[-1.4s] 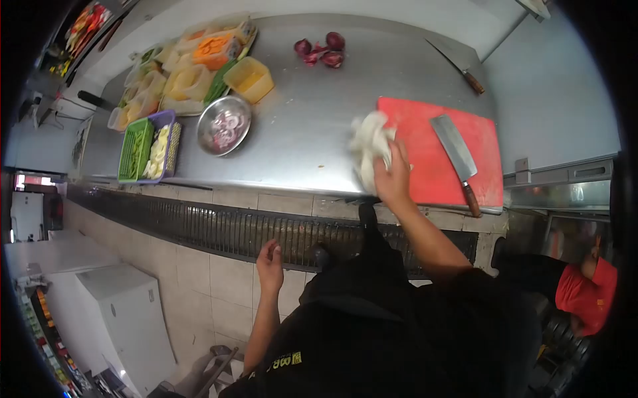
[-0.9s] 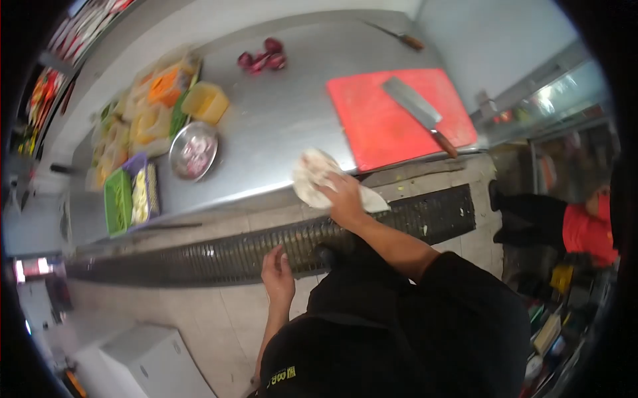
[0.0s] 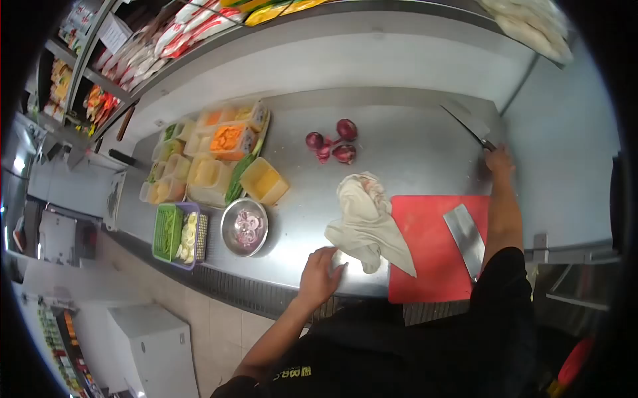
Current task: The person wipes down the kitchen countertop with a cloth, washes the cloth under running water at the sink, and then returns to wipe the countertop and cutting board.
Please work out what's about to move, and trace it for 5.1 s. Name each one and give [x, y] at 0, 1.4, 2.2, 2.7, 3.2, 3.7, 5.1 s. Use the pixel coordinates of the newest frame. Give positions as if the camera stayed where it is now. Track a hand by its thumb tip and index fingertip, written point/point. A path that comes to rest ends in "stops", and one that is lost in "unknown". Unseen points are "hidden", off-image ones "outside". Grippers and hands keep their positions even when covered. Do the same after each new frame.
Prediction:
cleaver with dark wooden handle: [474, 127] [113, 138] [123, 124] stops
nested purple and green vegetable baskets: [179, 235] [179, 235] [199, 236] [190, 239] [200, 238] [200, 238] [180, 240]
metal tray of ingredient tubs: [167, 164] [167, 164] [167, 164] [168, 169] [159, 180] [152, 178] [204, 149]
left hand: [341, 266]/[336, 248] [152, 281]/[154, 278] [166, 248]/[164, 249] [162, 200]/[167, 202] [153, 206]/[155, 204] [141, 214]/[144, 203] [153, 243]/[155, 238]
right hand: [488, 149]/[497, 145] [112, 153]/[120, 141] [207, 216]/[206, 209] [165, 214]/[164, 210] [169, 197]/[174, 199] [174, 178]/[178, 180] [348, 215]/[364, 199]

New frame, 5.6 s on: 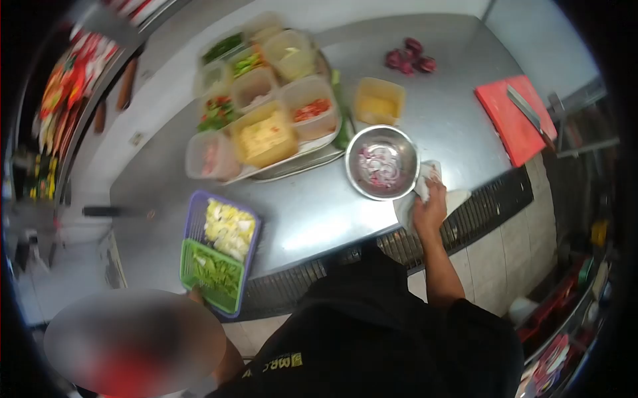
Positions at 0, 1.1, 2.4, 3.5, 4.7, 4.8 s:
white cloth: [429, 194] [205, 111] [179, 184] [297, 235] [468, 192] [514, 179]
nested purple and green vegetable baskets: [220, 254] [174, 265] [145, 206] [148, 190] stops
steel bowl of sliced onion: [383, 163] [383, 163] [383, 163] [184, 239] [195, 265] [195, 265]
left hand: [197, 285]/[196, 282] [180, 297]/[181, 293] [147, 242]/[150, 236] [167, 255]/[175, 249] [276, 298]/[280, 298] [306, 282]/[311, 284]
right hand: [423, 197]/[430, 178] [211, 116]/[207, 101] [188, 195]/[183, 190] [285, 240]/[289, 226] [452, 211]/[457, 201] [494, 192]/[504, 182]

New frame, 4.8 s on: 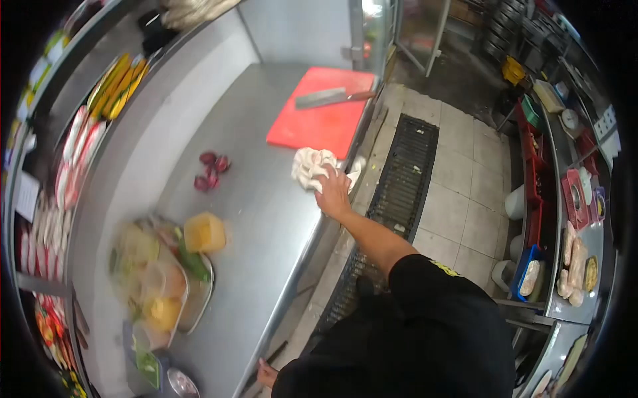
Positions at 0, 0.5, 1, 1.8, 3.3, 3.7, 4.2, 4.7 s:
white cloth: [317, 168] [383, 176] [480, 224] [454, 16] [429, 63] [439, 90] [438, 92] [448, 98]
glass fridge door: [421, 32] [421, 32] [421, 32] outside [373, 56] stops
left hand: [257, 361]/[268, 361] [311, 185]/[314, 203] [379, 61]/[376, 72] [396, 85]/[395, 89] [425, 63]/[423, 66] [440, 90]/[438, 91] [438, 92]/[435, 94] [445, 98]/[444, 100]
right hand: [318, 193]/[316, 179] [389, 184]/[391, 175] [491, 208]/[492, 214] [451, 7]/[456, 6] [420, 60]/[423, 63] [395, 89]/[395, 86] [413, 103]/[412, 103] [455, 65]/[454, 65]

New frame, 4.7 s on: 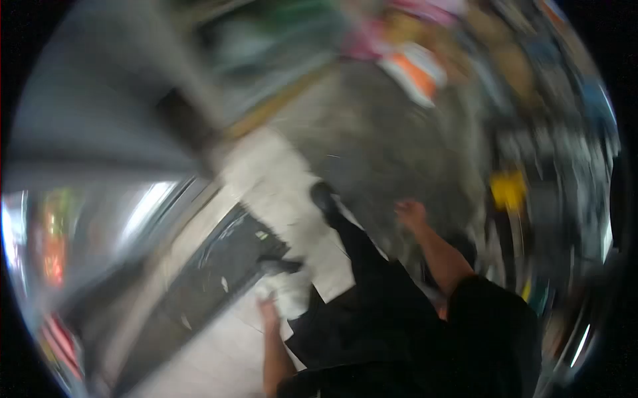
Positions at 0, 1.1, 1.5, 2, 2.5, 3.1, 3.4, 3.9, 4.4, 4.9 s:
white cloth: [286, 293] outside outside outside [24, 272] hidden hidden hidden hidden hidden
left hand: [274, 298]/[275, 292] outside outside unknown
right hand: [398, 207]/[396, 204] [367, 281]/[364, 279] [197, 365]/[192, 359] outside [25, 278]/[20, 263] unknown

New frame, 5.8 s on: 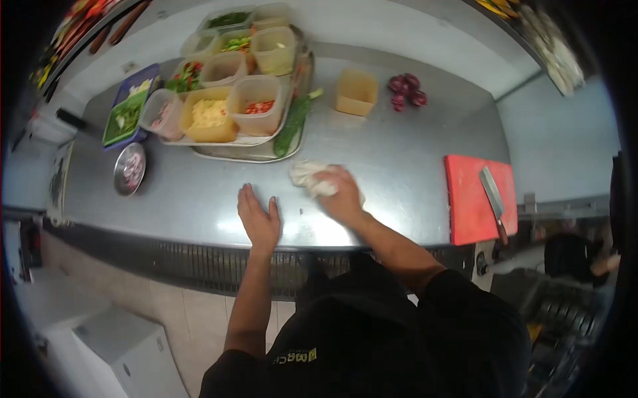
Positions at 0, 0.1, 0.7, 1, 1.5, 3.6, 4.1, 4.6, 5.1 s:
white cloth: [319, 179] [382, 171] [219, 208] [140, 233] [77, 183] [42, 234] [30, 232] [28, 225] [29, 223]
left hand: [272, 202]/[250, 188] [280, 195]/[254, 180] [226, 319]/[217, 318] [195, 347]/[195, 346] [118, 325]/[120, 325] [38, 278]/[40, 279] [46, 279]/[47, 280] [34, 263]/[35, 263] [29, 258]/[31, 260]
right hand: [332, 187]/[328, 174] [386, 177]/[389, 159] [212, 234]/[205, 209] [148, 248]/[131, 239] [75, 191]/[72, 185] [41, 235]/[42, 232] [28, 230]/[29, 228] [27, 222]/[28, 220] [28, 219]/[29, 217]

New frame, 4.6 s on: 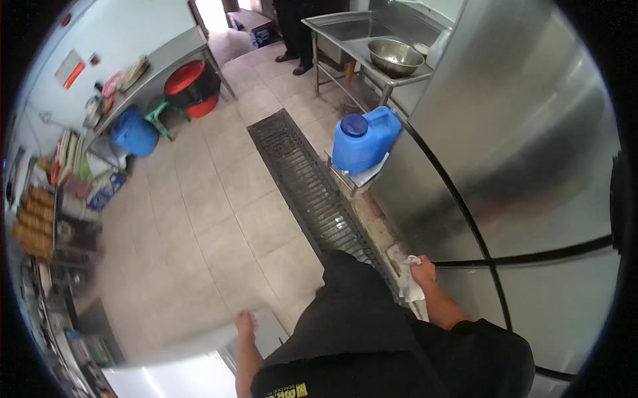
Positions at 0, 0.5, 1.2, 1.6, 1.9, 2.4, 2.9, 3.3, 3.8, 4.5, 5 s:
white cloth: [411, 281] [349, 193] [313, 116] [314, 43] [361, 20] [385, 38] [394, 30] [392, 34] [389, 34] [386, 37] [388, 40]
left hand: [246, 308]/[248, 309] [217, 258]/[218, 262] [227, 127]/[228, 131] [315, 38]/[315, 40] [361, 15]/[363, 18] [394, 34]/[396, 38] [399, 26]/[400, 31] [397, 33]/[398, 37] [396, 33]/[397, 37] [392, 35]/[395, 36] [386, 36]/[386, 39]
right hand: [412, 264]/[417, 257] [354, 179]/[360, 178] [318, 110]/[324, 108] [328, 26]/[332, 29] outside [390, 34]/[395, 38] [392, 28]/[396, 32] [397, 35]/[397, 38] [398, 30]/[398, 33] [391, 30]/[389, 31] [397, 47]/[402, 48]

